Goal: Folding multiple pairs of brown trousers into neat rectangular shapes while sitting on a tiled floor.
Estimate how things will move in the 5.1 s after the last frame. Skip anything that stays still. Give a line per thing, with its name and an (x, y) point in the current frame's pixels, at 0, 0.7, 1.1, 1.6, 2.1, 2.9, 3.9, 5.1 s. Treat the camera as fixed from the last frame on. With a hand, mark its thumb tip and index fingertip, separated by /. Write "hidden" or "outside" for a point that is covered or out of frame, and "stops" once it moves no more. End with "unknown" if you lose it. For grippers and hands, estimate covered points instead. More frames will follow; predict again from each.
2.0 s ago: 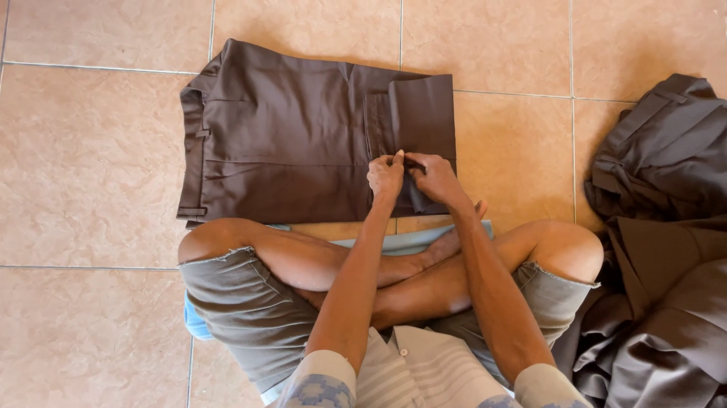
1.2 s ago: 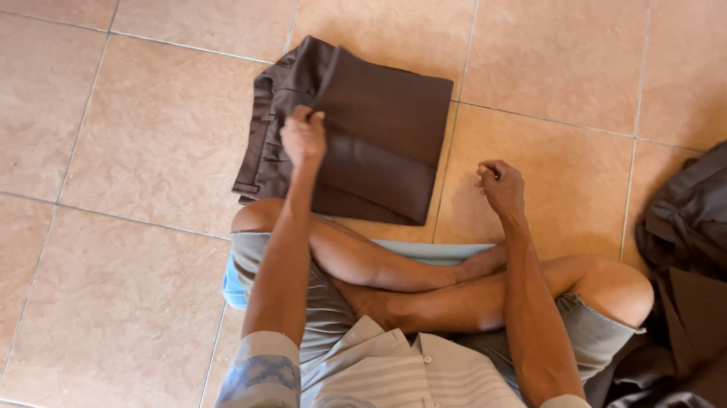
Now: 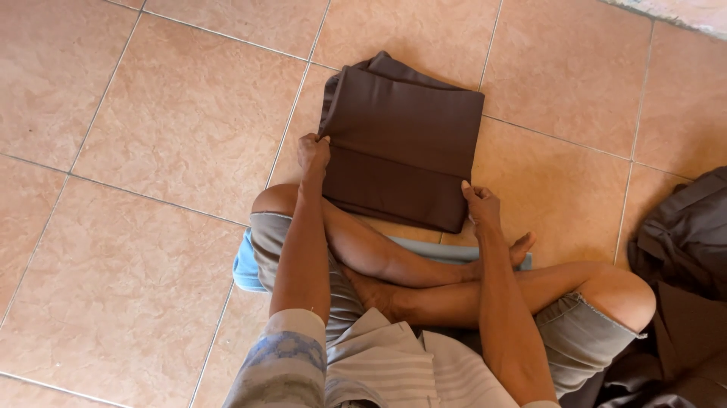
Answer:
brown trousers: (398, 145) (393, 145) (399, 144) (399, 148) (425, 151) (437, 138) (412, 149) (418, 151)
left hand: (329, 139)/(325, 141) (324, 146)/(313, 145) (324, 141)/(306, 144) (340, 149)/(327, 136) (423, 207)/(417, 194) (431, 219)/(426, 208) (366, 197)/(367, 161) (420, 202)/(397, 167)
right hand: (462, 182)/(466, 190) (453, 188)/(484, 174) (435, 182)/(457, 161) (431, 182)/(454, 162) (410, 171)/(413, 169) (499, 134)/(505, 105) (461, 205)/(462, 214) (501, 191)/(511, 169)

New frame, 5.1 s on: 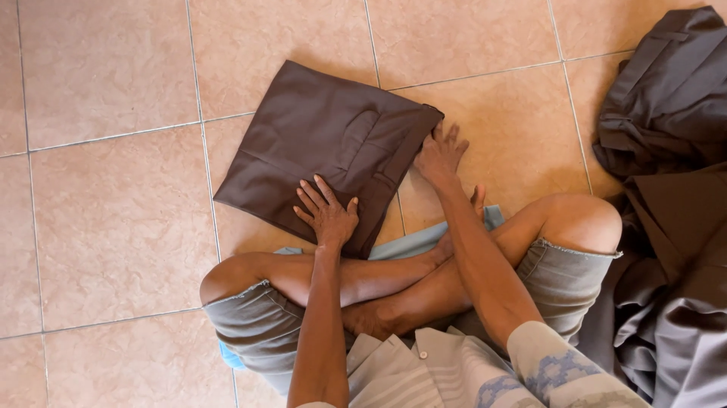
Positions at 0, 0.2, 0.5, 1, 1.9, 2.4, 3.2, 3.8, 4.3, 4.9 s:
brown trousers: (329, 153) (328, 151) (325, 150) (339, 135) (342, 146) (347, 140) (345, 131) stops
left hand: (355, 199)/(317, 178) (355, 200)/(317, 178) (356, 199)/(317, 177) (341, 196)/(323, 179) (302, 188)/(267, 168) (323, 182)/(291, 163) (341, 175)/(296, 149) (343, 176)/(298, 152) (340, 170)/(294, 150) (330, 160)/(280, 147)
right hand: (426, 154)/(427, 127) (450, 144)/(455, 134) (373, 181)/(397, 200) (408, 177)/(424, 179) (404, 172)/(424, 137) (407, 166)/(423, 140) (394, 161)/(420, 134) (408, 151)/(434, 141) (409, 142)/(434, 128) (399, 142)/(417, 116)

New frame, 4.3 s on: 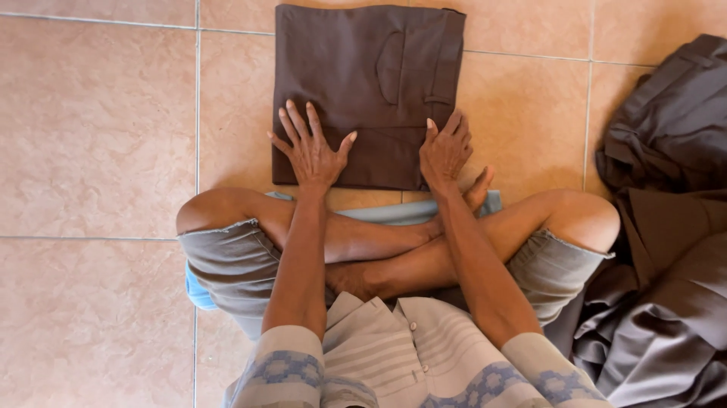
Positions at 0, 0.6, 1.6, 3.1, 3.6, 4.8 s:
brown trousers: (366, 96) (365, 93) (362, 98) (365, 120) (235, 180) (89, 398)
left hand: (355, 135)/(309, 104) (346, 123)/(296, 97) (313, 122)/(269, 123) (307, 133)/(286, 124) (158, 202)/(138, 187) outside
right hand: (430, 120)/(457, 112) (419, 119)/(443, 95) (422, 117)/(453, 124) (436, 114)/(441, 115) (348, 101)/(348, 101) (170, 294)/(157, 282)

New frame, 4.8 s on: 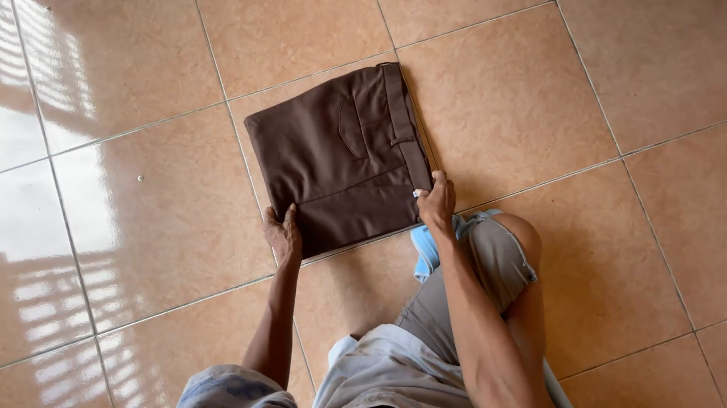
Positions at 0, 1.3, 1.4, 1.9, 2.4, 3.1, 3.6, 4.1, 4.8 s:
brown trousers: (338, 159) (340, 142) (339, 142) (352, 140) (470, 207) stops
left hand: (294, 202)/(288, 210) (344, 205)/(302, 184) (343, 205)/(301, 184) (348, 210)/(310, 187) (536, 249)/(525, 188) outside outside outside outside
right hand: (425, 190)/(434, 175) (393, 175)/(422, 153) (394, 174)/(422, 153) (400, 192)/(427, 157) (585, 287)/(674, 291) outside outside outside outside

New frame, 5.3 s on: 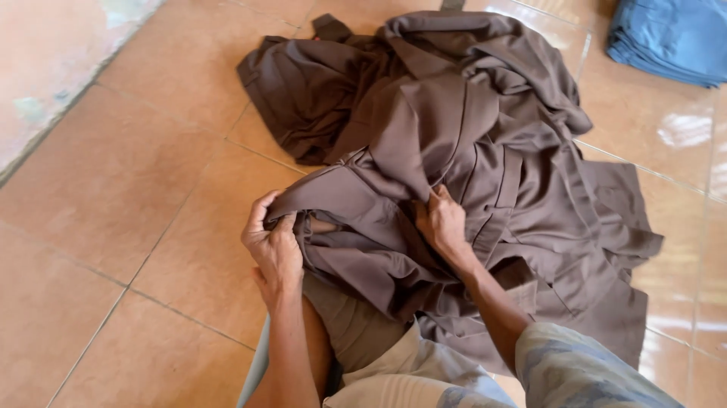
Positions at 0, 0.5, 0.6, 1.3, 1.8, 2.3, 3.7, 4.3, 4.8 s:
brown trousers: (386, 193) (256, 244) (224, 265) (156, 332) (134, 359) (107, 403) (146, 370) (126, 390) (136, 389)
left hand: (291, 202)/(283, 183) (122, 323)/(99, 326) (84, 362)/(57, 371) (281, 375)/(221, 366) outside (208, 404)/outside (216, 402)/(206, 392) outside outside
right hand: (414, 204)/(420, 197) (271, 217)/(260, 206) (235, 231)/(219, 218) (217, 314)/(201, 284) (198, 374)/(202, 355) (212, 300)/(202, 266) (175, 295)/(184, 295) (159, 388)/(156, 379) (198, 370)/(245, 344)

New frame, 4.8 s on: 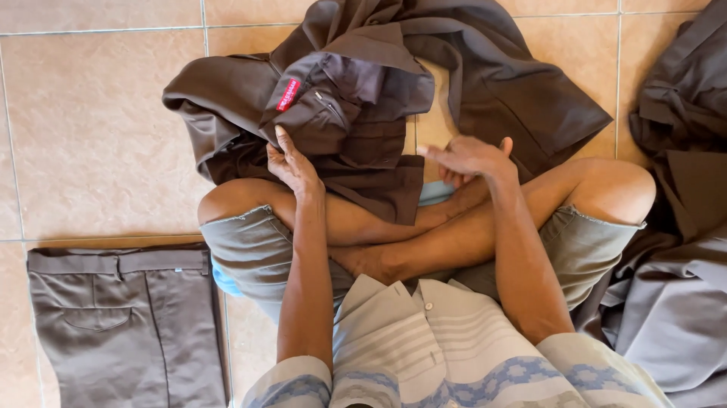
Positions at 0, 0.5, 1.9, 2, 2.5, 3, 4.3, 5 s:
brown trousers: (363, 102) (361, 105) (402, 90) (406, 90) (400, 90) (381, 83) (395, 70) (399, 81)
left hand: (281, 129)/(290, 134) (271, 117)/(280, 130) (384, 111)/(390, 91) (385, 104)/(393, 90) (393, 115)/(401, 104) (303, 80)/(289, 72) (215, 103)/(202, 107) (202, 122)/(183, 126)
right hand: (421, 152)/(447, 175) (426, 190)/(444, 193) (423, 139)/(423, 105) (425, 130)/(422, 111) (429, 133)/(417, 124) (364, 186)/(375, 155) (529, 77)/(532, 58) (476, 134)/(491, 107)

